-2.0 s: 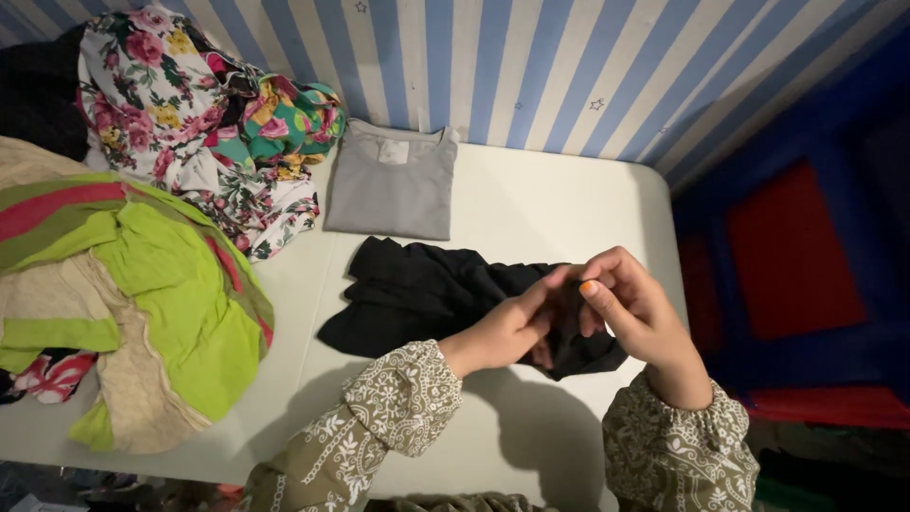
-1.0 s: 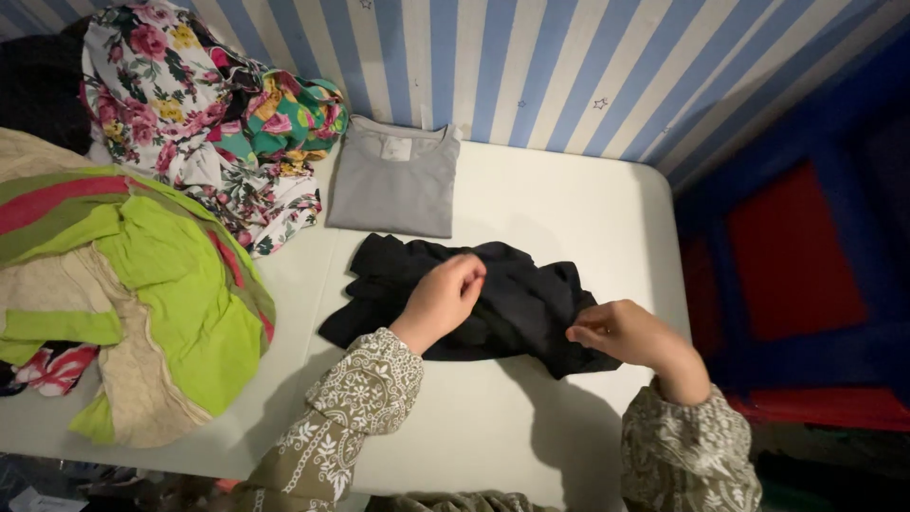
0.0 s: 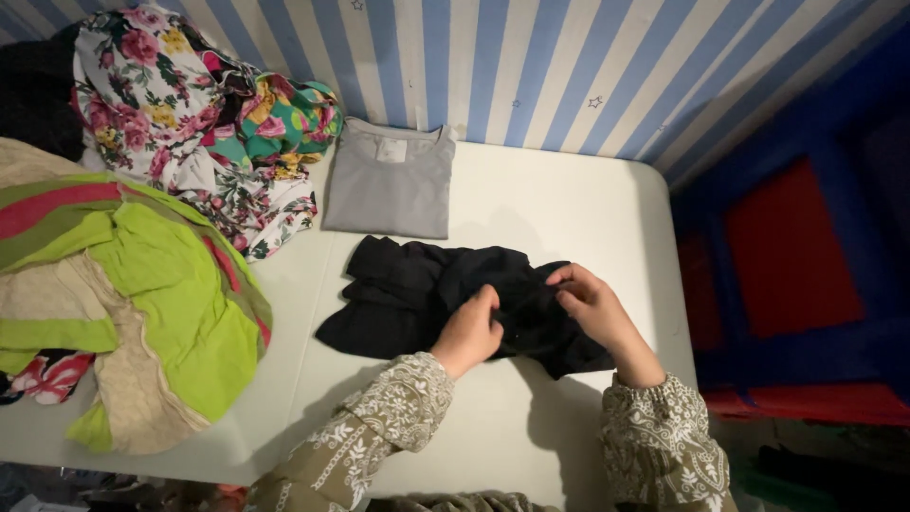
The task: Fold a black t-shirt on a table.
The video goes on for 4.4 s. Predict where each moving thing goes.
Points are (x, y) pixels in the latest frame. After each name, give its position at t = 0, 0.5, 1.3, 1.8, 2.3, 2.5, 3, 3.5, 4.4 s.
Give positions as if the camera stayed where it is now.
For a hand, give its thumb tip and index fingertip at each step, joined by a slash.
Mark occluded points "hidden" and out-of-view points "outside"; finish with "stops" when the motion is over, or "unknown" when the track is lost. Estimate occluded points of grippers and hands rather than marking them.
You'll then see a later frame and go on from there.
black t-shirt: (462, 296) (503, 310) (495, 305) (530, 291) (533, 245) (525, 281) (504, 311) (502, 310) (514, 240)
left hand: (497, 323)/(494, 307) (492, 288)/(494, 273) (477, 298)/(486, 273) (406, 260)/(407, 238) (314, 179)/(307, 178) (273, 197)/(286, 199) (356, 304)/(356, 308) (353, 283)/(342, 288) (261, 163)/(254, 162)
right hand: (559, 298)/(549, 283) (557, 298)/(558, 275) (628, 279)/(608, 241) (815, 221)/(814, 217) (876, 208)/(886, 185) (850, 191)/(884, 221) (687, 241)/(693, 219) (642, 267)/(651, 253) (853, 186)/(861, 169)

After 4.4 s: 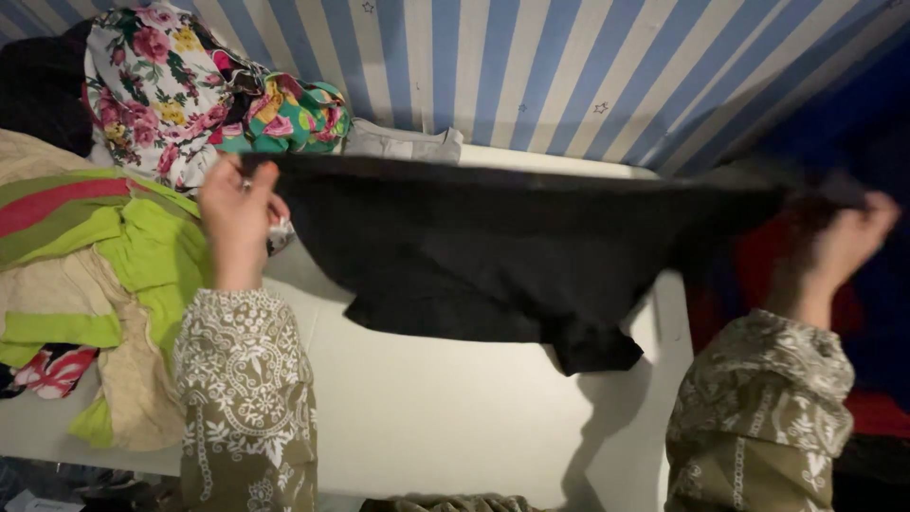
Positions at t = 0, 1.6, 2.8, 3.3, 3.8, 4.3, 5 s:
black t-shirt: (519, 249) (531, 260) (466, 270) (472, 270) stops
left hand: (277, 169)/(269, 168) (248, 104)/(202, 70) (306, 305)/(282, 297) (303, 306)/(300, 304) (328, 259)/(321, 268) (320, 257)/(312, 254) (289, 265)/(287, 246)
right hand: (842, 203)/(849, 188) (902, 144)/(868, 118) (609, 345)/(607, 329) (667, 321)/(663, 318) (667, 305)/(659, 310) (611, 275)/(624, 270) (618, 287)/(613, 283)

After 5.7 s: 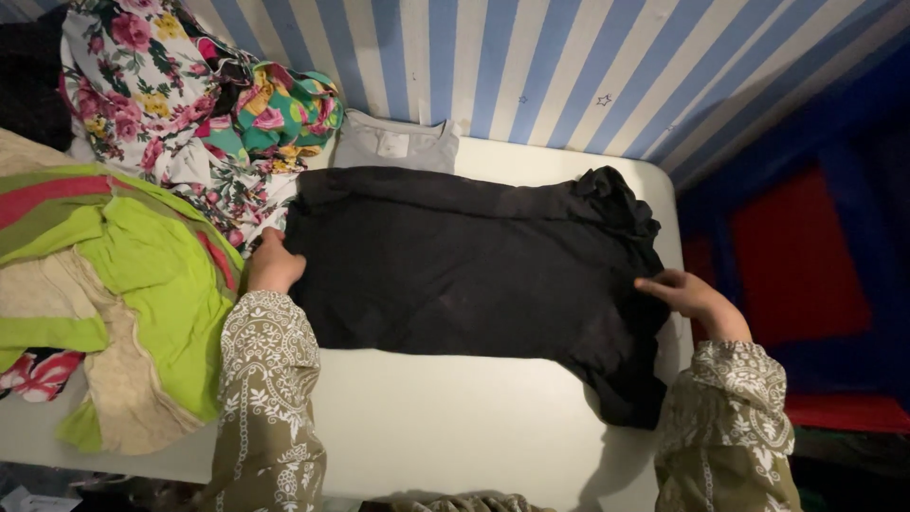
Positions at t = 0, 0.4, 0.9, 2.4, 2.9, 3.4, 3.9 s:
black t-shirt: (476, 270) (479, 268) (478, 270) (485, 266) (488, 267) (481, 249) (481, 251)
left hand: (290, 261)/(283, 239) (292, 251)/(275, 239) (309, 244)/(306, 233) (312, 340)/(301, 327) (285, 304)/(283, 292) (287, 268)/(283, 249) (285, 270)/(289, 254)
right hand: (632, 285)/(652, 284) (654, 277)/(662, 270) (650, 268)/(656, 255) (631, 331)/(635, 323) (620, 383)/(619, 365) (667, 267)/(670, 263) (627, 296)/(634, 273)

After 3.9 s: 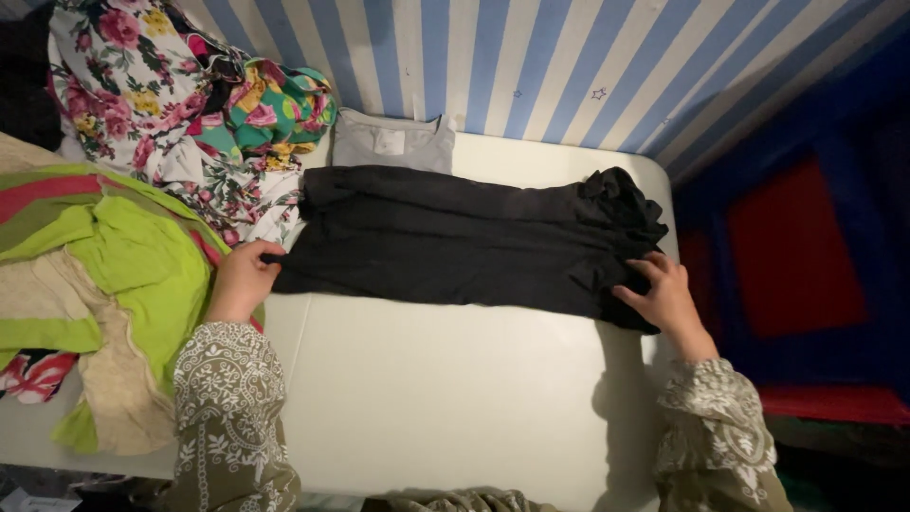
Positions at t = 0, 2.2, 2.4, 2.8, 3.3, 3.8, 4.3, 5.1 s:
black t-shirt: (476, 245) (486, 294) (472, 292) (463, 262) (459, 268) (465, 262) (482, 250) (469, 252)
left hand: (279, 267)/(284, 251) (213, 145)/(198, 130) (254, 142)/(249, 132) (308, 180)/(298, 146) (287, 309)/(256, 299) (288, 300)/(283, 303) (232, 257)/(249, 247) (277, 257)/(264, 246)
right hand: (622, 287)/(630, 265) (866, 174)/(860, 145) (781, 184)/(752, 157) (646, 212)/(652, 171) (634, 351)/(640, 333) (673, 311)/(673, 284) (709, 279)/(704, 264) (625, 312)/(628, 304)

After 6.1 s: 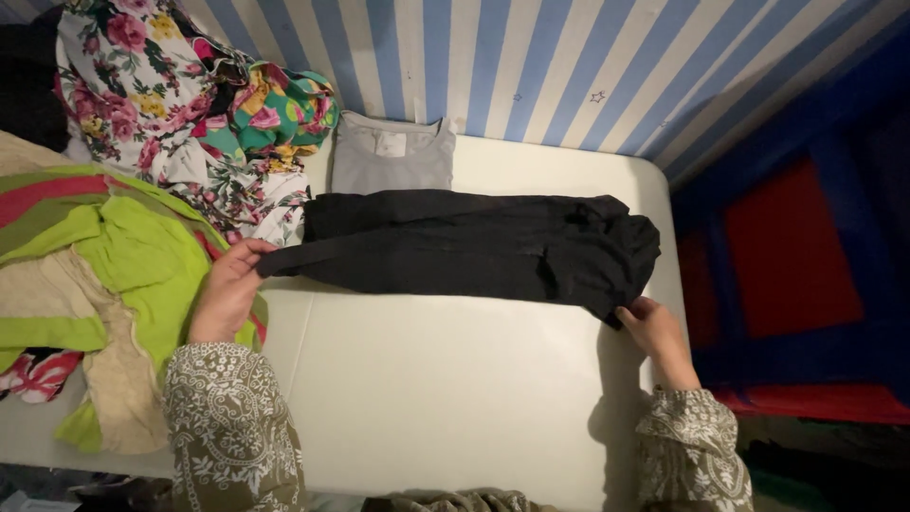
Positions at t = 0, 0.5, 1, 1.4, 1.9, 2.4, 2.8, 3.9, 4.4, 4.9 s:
black t-shirt: (473, 249) (493, 273) (478, 261) (475, 257) (475, 255) (483, 254) (505, 221) (512, 122) (479, 240) (478, 248)
left hand: (274, 261)/(272, 245) (243, 277)/(251, 262) (289, 245)/(291, 242) (296, 282)/(293, 274) (287, 256)/(287, 242) (274, 252)/(267, 243) (232, 185)/(216, 160) (154, 64)/(131, 43) (263, 283)/(264, 260) (263, 301)/(262, 275)
right hand: (614, 309)/(630, 309) (838, 362)/(845, 348) (694, 233)/(688, 220) (665, 294)/(668, 290) (664, 288)/(662, 281) (708, 281)/(698, 280) (852, 228)/(860, 224) unknown

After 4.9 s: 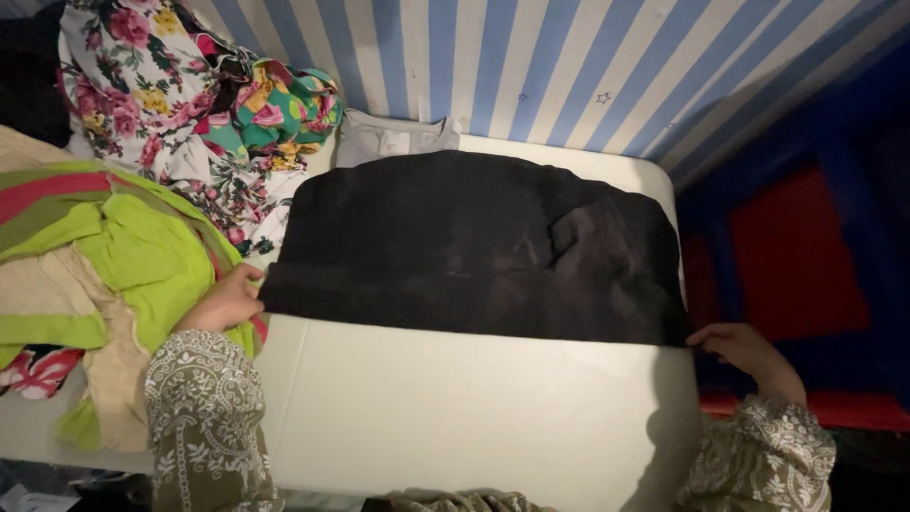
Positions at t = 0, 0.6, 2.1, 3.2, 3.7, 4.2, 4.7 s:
black t-shirt: (481, 252) (478, 249) (486, 248) (482, 274) stops
left hand: (262, 305)/(262, 278) (293, 284)/(285, 272) (277, 288)/(261, 251) (385, 264)/(383, 248) (544, 327)/(551, 316) (539, 288)/(550, 304) (567, 310)/(575, 297)
right hand: (705, 339)/(685, 339) (650, 270)/(657, 259) (703, 307)/(695, 305) (667, 275)/(667, 265) (610, 265)/(610, 248) (598, 339)/(590, 331) (597, 295)/(609, 267)

